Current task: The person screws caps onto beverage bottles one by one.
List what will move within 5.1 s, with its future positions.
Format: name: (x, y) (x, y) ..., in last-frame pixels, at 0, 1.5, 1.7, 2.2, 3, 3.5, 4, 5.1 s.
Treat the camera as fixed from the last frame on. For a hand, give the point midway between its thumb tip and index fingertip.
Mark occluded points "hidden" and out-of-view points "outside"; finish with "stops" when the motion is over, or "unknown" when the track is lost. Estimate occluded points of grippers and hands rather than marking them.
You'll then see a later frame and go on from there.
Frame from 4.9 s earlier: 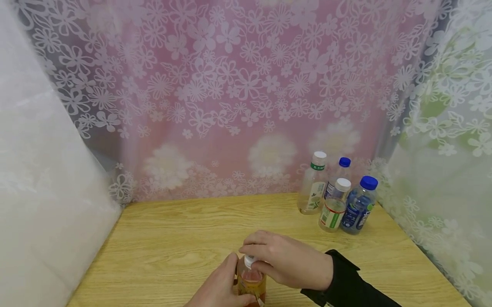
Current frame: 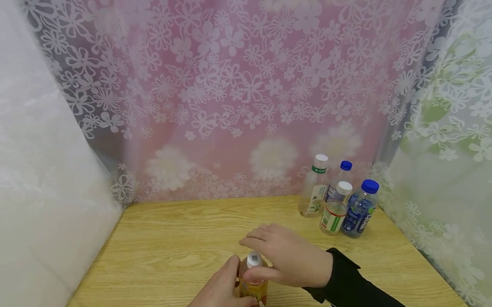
left hand: (256, 284) (260, 268) (265, 273) stops
right hand: (246, 261) (248, 265) (247, 266) (253, 267) (255, 267) (254, 264) (249, 267) (253, 265)

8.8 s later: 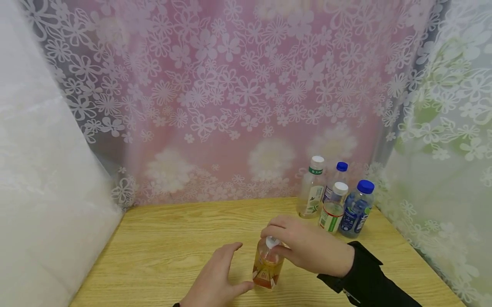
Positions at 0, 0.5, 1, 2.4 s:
clear bottle with yellow and red label: (268, 264) (289, 250) (311, 241) (357, 232)
white bottle cap: (272, 242) (295, 225) (319, 216) (368, 207)
left hand: (252, 262) (240, 260) (230, 256) (225, 253)
right hand: (269, 248) (292, 230) (315, 220) (362, 208)

